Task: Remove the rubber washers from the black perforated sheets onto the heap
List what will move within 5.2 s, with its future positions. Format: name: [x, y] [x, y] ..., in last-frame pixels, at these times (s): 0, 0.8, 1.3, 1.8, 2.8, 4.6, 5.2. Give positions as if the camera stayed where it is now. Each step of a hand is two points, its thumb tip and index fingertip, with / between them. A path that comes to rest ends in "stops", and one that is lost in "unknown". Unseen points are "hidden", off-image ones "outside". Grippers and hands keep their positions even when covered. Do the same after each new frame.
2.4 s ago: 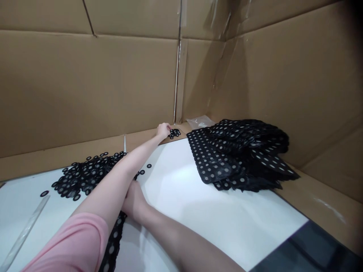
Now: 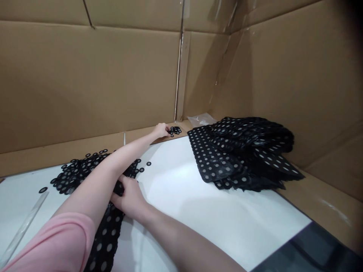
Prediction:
black perforated rubber strip: [109, 228] [98, 231] [99, 232] [110, 228] [111, 227] [100, 231] [102, 229]
black rubber washer: [170, 131] [169, 162] hidden hidden hidden hidden hidden
left hand: [171, 133]/[170, 130] [166, 169]/[174, 156] [165, 145]/[168, 140] [170, 135]/[172, 128] [170, 126]/[169, 125] [170, 133]/[171, 134] [110, 192]/[116, 178]

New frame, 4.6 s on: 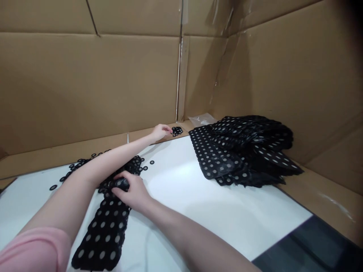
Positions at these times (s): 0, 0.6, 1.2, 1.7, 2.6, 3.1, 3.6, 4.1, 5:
black perforated rubber strip: [108, 224] [109, 223] [110, 222] [110, 222] [110, 216] [113, 210] [113, 208] [112, 211] [110, 214]
left hand: [171, 133]/[172, 133] [116, 188]/[121, 175] [114, 185]/[118, 175] [116, 182]/[118, 186] [98, 157]/[103, 159] [108, 180]/[112, 167] [117, 183]/[114, 184] [113, 181]/[113, 183] [112, 182]/[117, 169]
right hand: [113, 190]/[112, 180] [112, 190]/[117, 180] [114, 191]/[121, 180] [114, 192]/[121, 191] [111, 194]/[116, 173] [119, 180]/[118, 172] [115, 188]/[119, 184] [115, 189]/[122, 186] [116, 188]/[122, 178]

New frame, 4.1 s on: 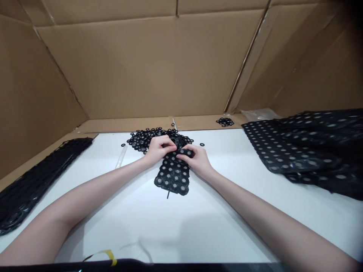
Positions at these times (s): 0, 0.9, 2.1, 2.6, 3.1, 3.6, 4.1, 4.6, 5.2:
black perforated rubber strip: [174, 171] [173, 172] [174, 171] [173, 169] [178, 162] [177, 165] stops
left hand: [177, 147]/[175, 149] [178, 147]/[182, 138] [181, 150]/[179, 151] [167, 134]/[166, 134] [173, 143]/[176, 134] [179, 153]/[178, 149] [173, 149]/[175, 152] [180, 150]/[179, 152] [162, 129]/[163, 126]
right hand: [177, 155]/[181, 154] [179, 154]/[182, 148] [178, 155]/[185, 157] [177, 156]/[179, 141] [186, 146]/[182, 140] [179, 153]/[180, 149] [177, 155]/[180, 154] [178, 154]/[179, 153] [180, 156]/[177, 144]

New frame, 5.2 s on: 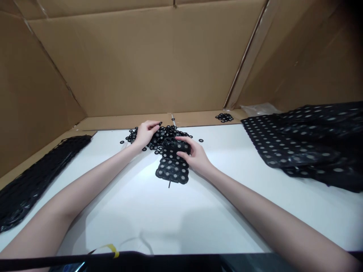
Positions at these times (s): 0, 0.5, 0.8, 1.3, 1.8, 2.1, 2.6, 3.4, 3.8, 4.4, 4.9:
left hand: [160, 126]/[161, 123] [183, 149]/[185, 146] [177, 138]/[179, 142] [181, 143]/[184, 145] [162, 127]/[166, 123] [177, 148]/[178, 142] [175, 147]/[176, 147] [178, 148]/[178, 147] [176, 142]/[173, 140] [157, 122]/[158, 122] [179, 149]/[183, 142]
right hand: [178, 152]/[175, 140] [177, 150]/[178, 148] [174, 152]/[179, 151] [175, 153]/[176, 146] [180, 146]/[185, 135] [180, 144]/[180, 140] [176, 150]/[178, 147] [177, 151]/[180, 151] [175, 150]/[180, 150] [177, 153]/[177, 141] [178, 147]/[181, 139]

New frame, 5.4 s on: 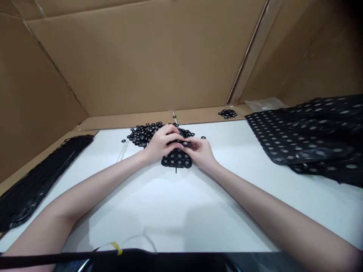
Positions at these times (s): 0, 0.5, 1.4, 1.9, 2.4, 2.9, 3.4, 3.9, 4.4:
black perforated rubber strip: [178, 156] [176, 154] [183, 151] [184, 151] [184, 152] [179, 151] [179, 152] [177, 151] [179, 154]
left hand: [183, 145]/[184, 141] [177, 131]/[176, 135] [170, 132]/[172, 126] [179, 143]/[181, 144] [181, 144]/[182, 141] [169, 128]/[170, 129] [171, 131]/[175, 123] [177, 139]/[183, 135] [181, 136]/[182, 142]
right hand: [179, 146]/[180, 146] [177, 148]/[180, 145] [183, 142]/[181, 136] [185, 145]/[182, 142] [186, 147]/[184, 142] [181, 149]/[180, 139] [181, 147]/[183, 135] [180, 146]/[181, 138] [179, 147]/[187, 152]

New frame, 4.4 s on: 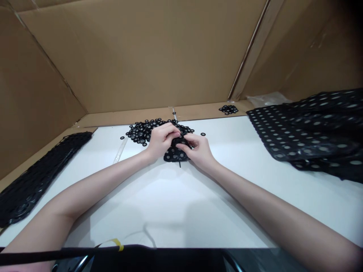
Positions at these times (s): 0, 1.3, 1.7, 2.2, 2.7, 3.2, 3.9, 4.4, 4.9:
black perforated rubber strip: [177, 150] [173, 150] [181, 142] [181, 142] [182, 143] [180, 145] [177, 144] [182, 146] [183, 149]
left hand: [179, 133]/[180, 138] [157, 118]/[158, 117] [178, 138]/[181, 128] [177, 137]/[178, 138] [177, 139]/[178, 140] [179, 137]/[177, 138] [161, 118]/[162, 117] [186, 142]/[187, 140] [187, 141]/[186, 143]
right hand: [177, 143]/[186, 148] [178, 144]/[177, 130] [186, 135]/[182, 130] [181, 139]/[180, 136] [183, 144]/[182, 139] [180, 146]/[182, 136] [177, 146]/[181, 136] [176, 146]/[181, 141] [174, 148]/[181, 146]

